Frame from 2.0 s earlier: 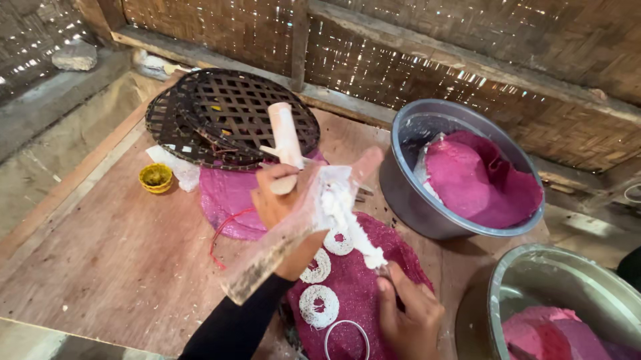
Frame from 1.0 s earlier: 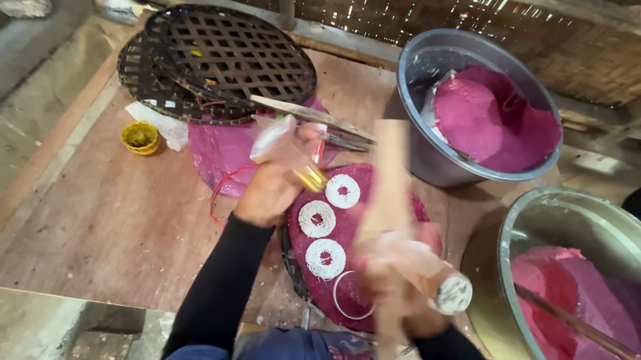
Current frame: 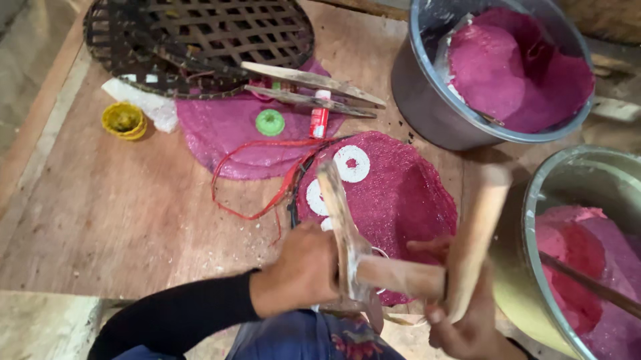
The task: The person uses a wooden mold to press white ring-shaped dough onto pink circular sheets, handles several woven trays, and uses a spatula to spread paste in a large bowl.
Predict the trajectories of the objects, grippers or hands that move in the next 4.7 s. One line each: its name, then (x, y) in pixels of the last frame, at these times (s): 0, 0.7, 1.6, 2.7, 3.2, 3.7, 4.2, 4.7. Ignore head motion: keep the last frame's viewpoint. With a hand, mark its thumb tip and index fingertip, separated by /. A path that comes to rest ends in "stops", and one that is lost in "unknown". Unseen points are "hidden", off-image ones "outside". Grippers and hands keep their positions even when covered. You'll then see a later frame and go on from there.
wooden press mold with brass barrel: (351, 262) (402, 218) (426, 225) (320, 254) (332, 256) (317, 256) (341, 265) (310, 254)
wooden T-shaped plunger: (456, 270) (440, 244) (457, 233) (360, 236) (367, 241) (350, 249) (372, 254) (339, 244)
woven tray lined with pink mesh sheet: (376, 212) (372, 222) (351, 220) (355, 216) stops
left hand: (358, 289)/(358, 256) (322, 238)/(309, 208) (288, 179)/(279, 158) (199, 197)/(282, 167) (235, 213)/(266, 211) (241, 202)/(259, 228) (266, 203)/(276, 225) (231, 195)/(248, 218)
right hand: (425, 303)/(453, 241) (414, 294)/(420, 259) (434, 295)/(431, 266) (428, 267)/(405, 273) (428, 263)/(418, 261) (405, 272)/(399, 272) (418, 274)/(429, 286) (383, 268)/(406, 273)

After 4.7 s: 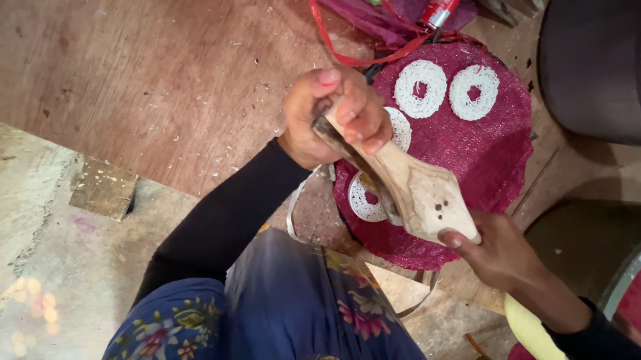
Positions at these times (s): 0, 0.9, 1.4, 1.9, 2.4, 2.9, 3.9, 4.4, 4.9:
wooden press mold with brass barrel: (379, 190) (438, 186) (394, 168) (395, 162) (409, 131) (528, 181) (563, 195) (450, 235) (481, 259)
wooden T-shaped plunger: (423, 195) (489, 193) (442, 144) (438, 130) (446, 90) (593, 193) outside outside outside
thin white guide ring: (373, 197) (379, 197) (382, 196) (386, 194) hidden hidden hidden (448, 130) (448, 130)
left hand: (330, 75)/(337, 120) (436, 233)/(456, 199) (431, 196)/(441, 163) (430, 188)/(435, 147) (451, 163)/(452, 121) (512, 215)/(559, 175) (569, 237)/(616, 207) (417, 235)/(449, 217) (492, 312)/(571, 272)
right hand: (441, 232)/(457, 243) (510, 259)/(464, 247) (361, 220)/(396, 173) (368, 214)/(407, 173) (442, 158)/(471, 131) (580, 278)/(515, 233) outside (633, 313)/outside outside

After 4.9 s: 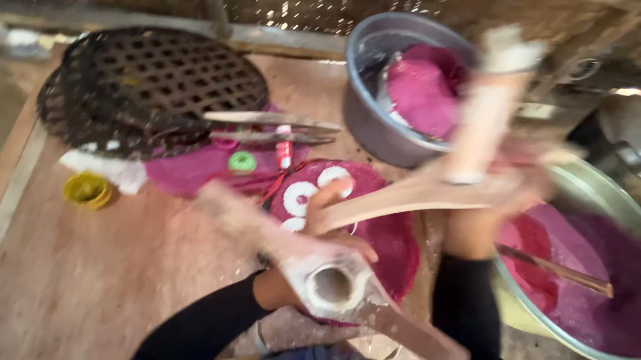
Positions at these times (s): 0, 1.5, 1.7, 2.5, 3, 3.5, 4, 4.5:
wooden press mold with brass barrel: (329, 285) (337, 212) (333, 209) (373, 200) (365, 206) (368, 197) (375, 149) (386, 172)
wooden T-shaped plunger: (469, 175) (316, 124) (310, 126) (320, 129) (310, 137) (345, 121) (343, 93) (341, 105)
wooden-handled metal spatula: hidden (431, 91) (450, 112) (427, 95) (431, 121) (460, 119) (513, 159) (483, 216)
left hand: (359, 314)/(375, 261) (342, 181)/(329, 167) (335, 173)/(306, 158) (336, 197)/(320, 174) (326, 200)/(313, 185) (361, 177)/(348, 158) (383, 149)/(375, 125) (399, 153)/(398, 144)
right hand: (410, 171)/(394, 164) (465, 104)/(464, 106) (493, 126)/(493, 127) (422, 96)/(423, 100) (411, 121)/(415, 125) (432, 114)/(432, 114) (539, 164)/(527, 150) (483, 227)/(475, 198)

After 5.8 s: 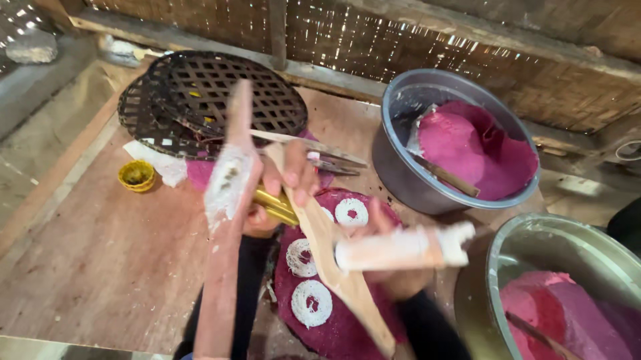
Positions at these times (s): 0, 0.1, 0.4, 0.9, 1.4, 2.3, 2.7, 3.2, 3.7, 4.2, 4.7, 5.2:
wooden press mold with brass barrel: (232, 190) (268, 193) (302, 196) (356, 262) (363, 335) (374, 256) (368, 250) (364, 257) (370, 268) (354, 250) (372, 262) (374, 239)
wooden T-shaped plunger: (346, 255) (351, 283) (432, 274) (482, 297) (414, 338) (410, 245) (400, 243) (395, 257) (398, 265) (380, 250) (402, 263) (406, 236)
left hand: (303, 198)/(318, 165) (310, 205)/(334, 169) (330, 209)/(332, 195) (367, 286)/(369, 256) (376, 359)/(373, 333) (329, 173)/(377, 171) (332, 179)/(350, 189) (328, 181)/(333, 205) (333, 193)/(335, 210) (323, 180)/(325, 202) (330, 182)/(351, 198) (387, 263)/(387, 240)
right hand: (367, 232)/(340, 219) (382, 242)/(315, 260) (459, 272)/(410, 255) (450, 320)/(494, 272) outside/(423, 299) (459, 292)/(428, 308) (443, 285)/(418, 291) (432, 301)/(427, 314) (428, 298)/(444, 331) (404, 286)/(419, 302) (427, 301)/(438, 322) (430, 282)/(414, 272)

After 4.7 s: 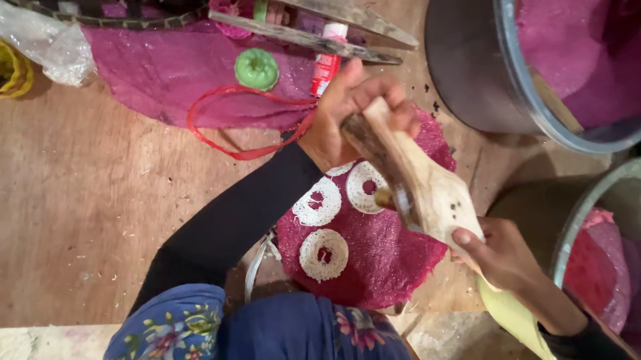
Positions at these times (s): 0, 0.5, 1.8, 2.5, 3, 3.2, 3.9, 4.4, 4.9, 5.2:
wooden press mold with brass barrel: (398, 190) (417, 177) (291, 205) (249, 226) (278, 232) (328, 252) (385, 306) (342, 267) (348, 277) (356, 265)
wooden T-shaped plunger: (441, 198) (471, 179) (315, 163) (256, 174) (307, 185) (376, 234) (426, 302) (375, 268) (381, 274) (392, 268)
thin white guide ring: (371, 187) hidden (377, 245) (339, 251) stops
woven tray lined with pink mesh sheet: (366, 205) (366, 205) (366, 205) (381, 221) (370, 222) (362, 242) stops
left hand: (353, 68)/(387, 101) (431, 216)/(437, 179) (344, 220)/(329, 180) (310, 232)/(289, 184) (339, 248)/(324, 196) (368, 282)/(366, 241) (307, 181)/(382, 227) (285, 165)/(290, 207) (285, 170)/(292, 207) (298, 168)/(302, 203)
right hand: (453, 231)/(454, 243) (470, 219)/(445, 196) (374, 259)/(417, 226) (472, 234)/(467, 214) (421, 294)/(416, 285) (470, 309)/(465, 289) (456, 330)/(410, 311) (400, 274)/(395, 284) (403, 282)/(415, 313) (410, 279)/(433, 308)

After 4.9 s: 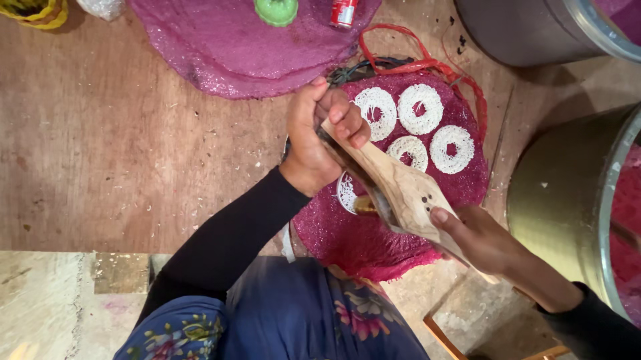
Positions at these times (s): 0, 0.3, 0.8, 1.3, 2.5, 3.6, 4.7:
wooden press mold with brass barrel: (379, 200) (386, 189) (374, 181) (403, 167) (423, 274) (348, 246) (319, 152)
wooden T-shaped plunger: (413, 196) (424, 190) (413, 182) (440, 179) (566, 280) (529, 83) (219, 42)
left hand: (319, 80)/(326, 119) (332, 77)/(336, 116) (297, 54)/(333, 104) (389, 159)/(396, 161) (448, 240)/(467, 216) (364, 250)/(387, 196) (200, 127)/(185, 131)
right hand: (433, 210)/(442, 248) (440, 208)/(462, 242) (434, 199)/(434, 206) (462, 202)/(451, 212) outside outside outside

